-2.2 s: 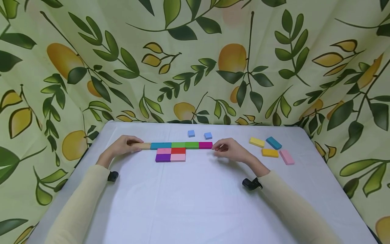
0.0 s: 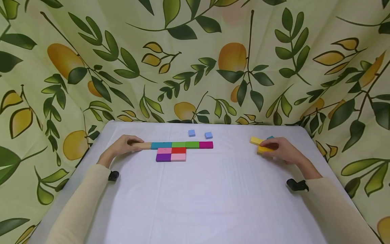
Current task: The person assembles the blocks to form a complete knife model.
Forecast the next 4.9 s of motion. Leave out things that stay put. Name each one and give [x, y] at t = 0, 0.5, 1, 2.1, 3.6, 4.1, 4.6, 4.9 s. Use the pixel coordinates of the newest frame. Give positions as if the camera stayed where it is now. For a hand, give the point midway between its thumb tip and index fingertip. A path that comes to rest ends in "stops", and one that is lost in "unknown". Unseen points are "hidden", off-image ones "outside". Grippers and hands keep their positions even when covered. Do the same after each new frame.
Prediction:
orange rectangular block: [265, 150] [244, 148] [229, 148] [185, 155] [161, 162] stops
right hand: [264, 152] [242, 149] [228, 149] [181, 158] [157, 166] stops

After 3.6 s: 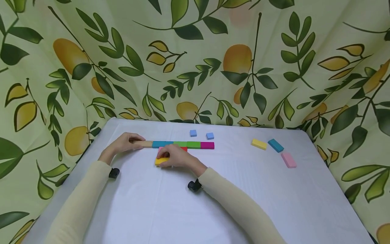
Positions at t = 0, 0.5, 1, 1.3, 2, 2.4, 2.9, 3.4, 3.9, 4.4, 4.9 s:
right hand: [158, 164] [158, 165] [158, 164] [159, 164] [187, 157] [216, 159] [250, 153] [268, 142] [262, 141] [259, 145] [253, 147]

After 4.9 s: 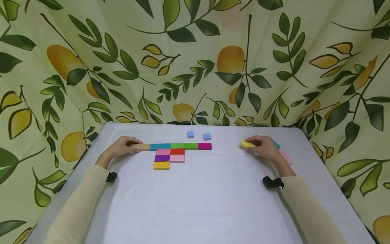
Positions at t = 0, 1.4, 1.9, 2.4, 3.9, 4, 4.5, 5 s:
yellow rectangular block: [248, 144] [203, 156] [189, 159] [177, 163] stops
right hand: [249, 146] [202, 158] [189, 161] [177, 167] stops

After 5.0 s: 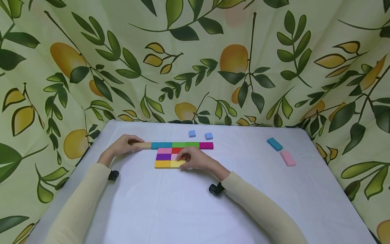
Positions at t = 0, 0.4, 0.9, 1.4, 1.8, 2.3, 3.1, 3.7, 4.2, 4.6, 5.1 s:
teal rectangular block: [275, 144] [275, 144] [275, 144] [275, 144] [275, 144] [275, 144] [274, 143] [268, 144] [260, 148] [246, 149] [230, 150]
right hand: [179, 166] [196, 161] [237, 158] [275, 149] [282, 143] [276, 141] [275, 143] [269, 145] [260, 148] [246, 149] [229, 151]

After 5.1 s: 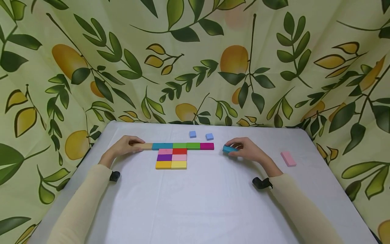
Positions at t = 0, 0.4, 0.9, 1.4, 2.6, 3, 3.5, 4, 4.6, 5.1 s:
teal rectangular block: [230, 150] [217, 148] [206, 149] [199, 150] [195, 151] stops
right hand: [230, 151] [216, 150] [205, 151] [197, 152] [192, 153] [193, 152] [194, 152] [197, 150] [242, 148] [277, 149]

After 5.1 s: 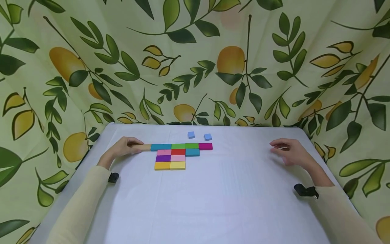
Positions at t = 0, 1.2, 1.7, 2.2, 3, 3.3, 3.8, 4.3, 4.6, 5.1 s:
pink rectangular block: hidden [287, 158] [277, 156] [258, 148] [225, 145] [215, 148] [203, 151] [195, 155] [193, 157] [192, 158]
right hand: [275, 148] [287, 159] [279, 157] [258, 148] [227, 148] [217, 149] [206, 153] [197, 156] [194, 158] [195, 159]

